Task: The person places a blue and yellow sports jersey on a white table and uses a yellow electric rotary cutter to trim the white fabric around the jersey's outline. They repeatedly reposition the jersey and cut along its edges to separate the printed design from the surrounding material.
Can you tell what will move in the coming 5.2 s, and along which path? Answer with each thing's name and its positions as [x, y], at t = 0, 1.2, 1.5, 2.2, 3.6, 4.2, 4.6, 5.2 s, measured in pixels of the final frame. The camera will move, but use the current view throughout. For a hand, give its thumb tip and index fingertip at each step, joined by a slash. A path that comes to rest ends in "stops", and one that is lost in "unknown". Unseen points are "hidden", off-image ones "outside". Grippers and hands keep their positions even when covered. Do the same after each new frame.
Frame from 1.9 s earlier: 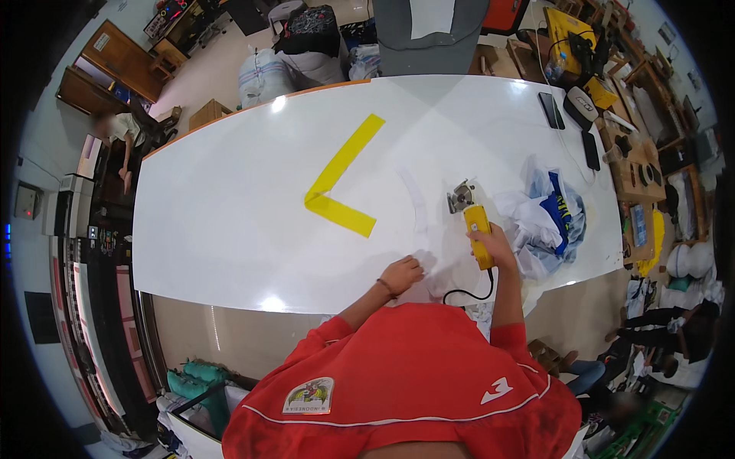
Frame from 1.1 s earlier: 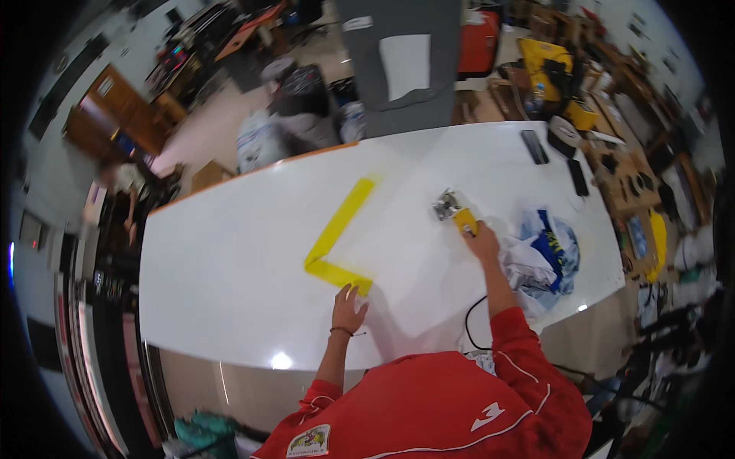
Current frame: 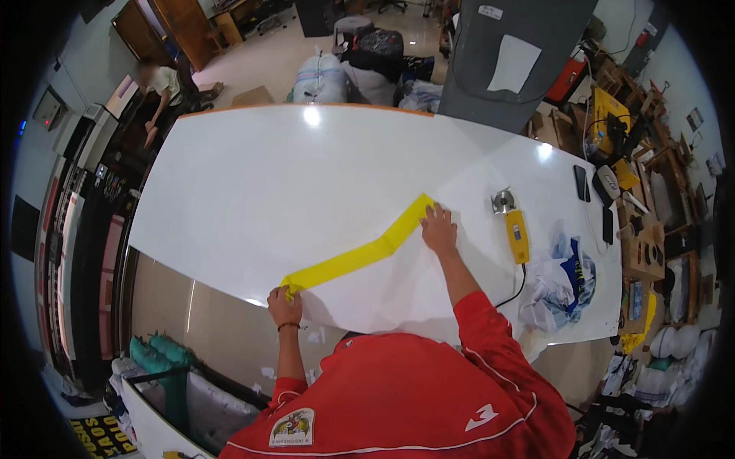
yellow fabric strip: [365, 254] [382, 266] [385, 265] [379, 269] [351, 275] [372, 245] [471, 147] [499, 139]
left hand: [297, 295]/[288, 288] [366, 260]/[367, 261] [359, 264]/[354, 256] [330, 269]/[323, 257] [326, 274]/[316, 268] [366, 228]/[361, 216] [465, 139]/[461, 123] [499, 167]/[497, 161]
right hand: [422, 225]/[430, 211] [391, 286]/[394, 273] [436, 270]/[446, 267] [433, 269]/[443, 270] [434, 291]/[438, 289] [463, 276]/[466, 280] [458, 277]/[461, 284] [451, 278]/[456, 283]

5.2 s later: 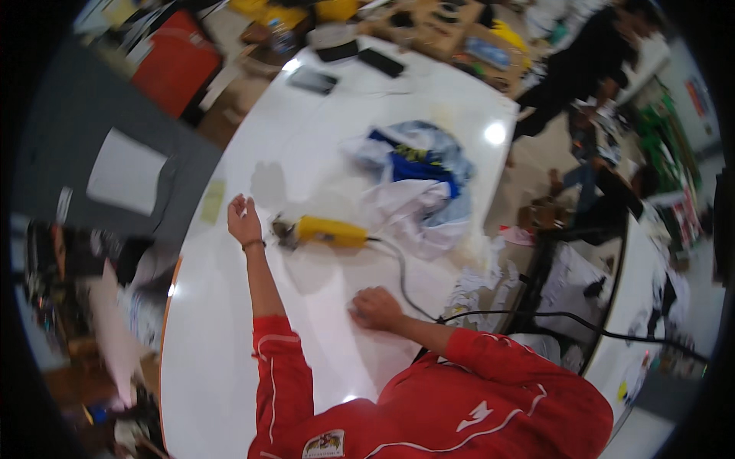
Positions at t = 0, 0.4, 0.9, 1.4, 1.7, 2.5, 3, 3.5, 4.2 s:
yellow electric rotary cutter: [319, 232] [319, 232] [319, 232] [319, 232] [319, 232] [319, 232] [319, 232] [305, 230] [407, 156]
blue and yellow number 13 jersey fabric: [413, 181] [408, 171] [365, 117] [187, 361] [274, 369] [280, 360] [279, 361] [282, 366] [282, 368]
left hand: [247, 199]/[241, 197] [407, 204]/[393, 168] [261, 149]/[258, 123] [159, 365]/[133, 349] [277, 382]/[260, 379] [325, 366]/[310, 362] [327, 369]/[311, 363] [333, 368]/[326, 373] [328, 373]/[323, 366]
right hand: [353, 311]/[361, 307] [342, 318]/[346, 308] [345, 323]/[353, 315] [348, 309]/[350, 302] [350, 230]/[356, 218] [476, 207]/[480, 195] [473, 203]/[482, 196] [322, 238]/[324, 215] [422, 167]/[422, 151]

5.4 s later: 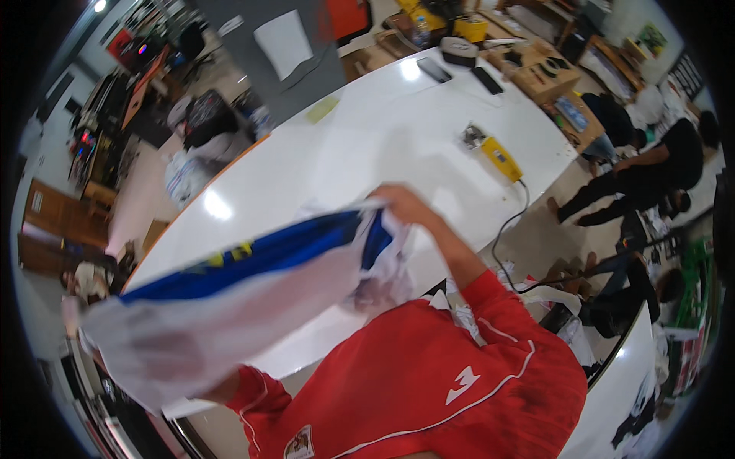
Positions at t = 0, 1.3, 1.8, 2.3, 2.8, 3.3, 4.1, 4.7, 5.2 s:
blue and yellow number 13 jersey fabric: [247, 287] [222, 210] [228, 216] [275, 260] [273, 266] [289, 264] [265, 278] [168, 215] [230, 257]
left hand: [174, 357]/[129, 326] [64, 373]/[60, 368] unknown
right hand: [392, 209]/[370, 196] outside outside [288, 96]/[284, 95] [415, 167]/[430, 159] [435, 180]/[429, 181] [446, 98]/[437, 86] outside [446, 163]/[449, 143]

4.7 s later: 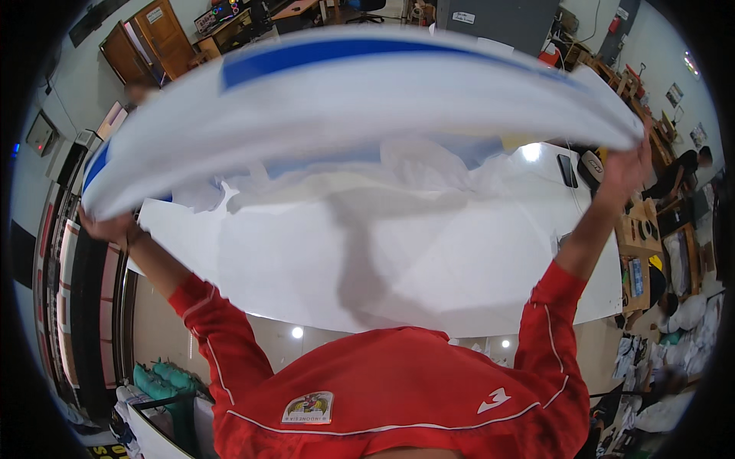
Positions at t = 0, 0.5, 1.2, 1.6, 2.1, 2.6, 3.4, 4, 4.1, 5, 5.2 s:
yellow electric rotary cutter: [562, 242] [562, 242] [562, 242] [574, 252] [572, 244] [539, 216] [452, 259] [432, 336] [434, 345] [409, 344] [400, 344]
blue and yellow number 13 jersey fabric: [345, 103] [327, 185] [329, 206] [324, 204] [319, 205] [305, 206] [308, 210] [309, 217] stops
left hand: [84, 206]/[90, 177] [168, 290]/[175, 278] [213, 301]/[217, 313] [315, 251]/[298, 243] [416, 301]/[416, 279] [314, 298]/[297, 280] [327, 326]/[299, 301] [358, 317]/[354, 291] [359, 314]/[355, 288] [326, 303]/[308, 270] [325, 302]/[308, 270]
right hand: [643, 136]/[644, 118] [542, 247]/[553, 234] [514, 277]/[517, 269] [565, 266]/[580, 265] [556, 276]/[564, 279] [504, 295]/[507, 284] [494, 308]/[505, 300] [447, 376]/[467, 362] [447, 382]/[468, 368] [441, 386]/[462, 365] [434, 387]/[455, 365]

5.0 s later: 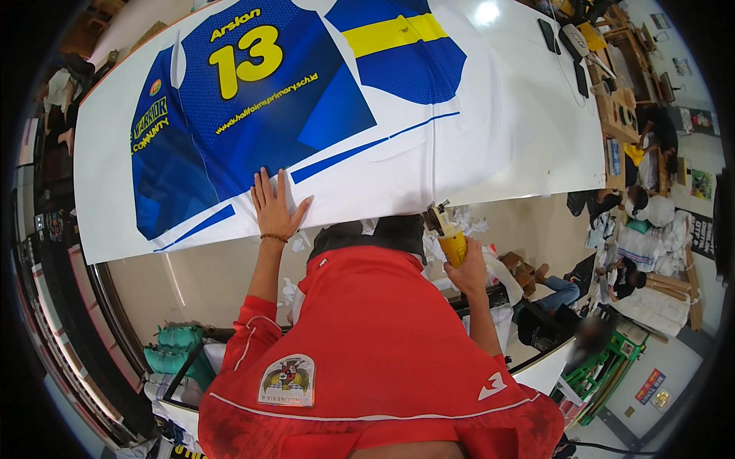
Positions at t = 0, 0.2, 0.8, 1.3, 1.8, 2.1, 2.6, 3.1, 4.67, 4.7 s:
yellow electric rotary cutter: [450, 242] [444, 244] [431, 215] [416, 178] [406, 155] [402, 144] [391, 121] [373, 86] outside outside
left hand: [308, 199]/[280, 169] [308, 199]/[280, 169] [303, 198]/[282, 173] [301, 196]/[285, 178] [301, 195]/[285, 179] [301, 195]/[286, 181] [301, 195]/[286, 181] [301, 196]/[286, 183] [308, 204]/[292, 190] [308, 204]/[292, 191]
right hand: [448, 263]/[464, 239] [442, 265]/[457, 240] [430, 237]/[446, 214] [422, 202]/[436, 181] [414, 180]/[429, 157] [410, 171]/[426, 147] [401, 148]/[416, 123] [386, 114]/[401, 92] [340, 22]/[356, 9] [339, 20]/[355, 8]

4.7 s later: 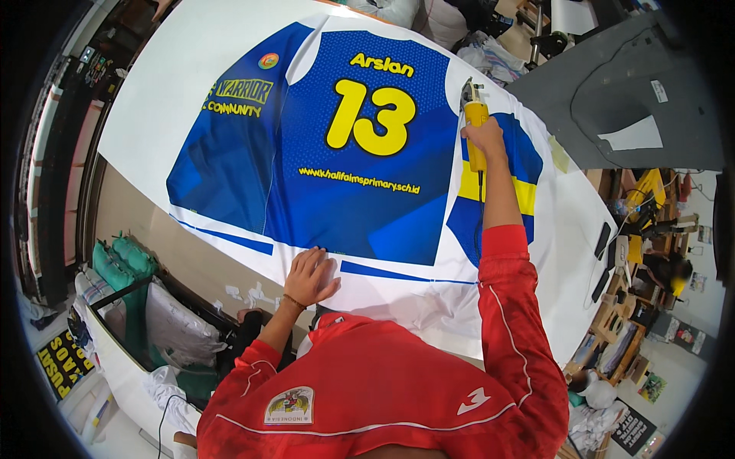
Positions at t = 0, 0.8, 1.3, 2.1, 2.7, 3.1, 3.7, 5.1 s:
yellow electric rotary cutter: [475, 114] [484, 37] [522, 220] [463, 373] [480, 336] [477, 309] [492, 301] hidden
blue and yellow number 13 jersey fabric: [339, 174] [339, 174] [339, 174] [339, 174] [339, 174] [339, 174] [339, 174] [418, 213]
blue sleeve panel with yellow stripe: hidden [477, 185] [477, 185] [526, 203] [604, 319] [564, 320] stops
left hand: [336, 279]/[331, 261] [333, 280]/[327, 264] [357, 259]/[351, 232] [560, 228]/[553, 219] [620, 347]/[624, 330] [492, 358]/[508, 342] [493, 316]/[494, 312] [324, 235]/[328, 208]
right hand: [466, 131]/[485, 126] [468, 47]/[489, 46] [507, 235]/[519, 220] [450, 377]/[460, 370] [468, 350]/[477, 338] [467, 324]/[475, 313] [485, 313]/[489, 307] [569, 339]/[569, 315]

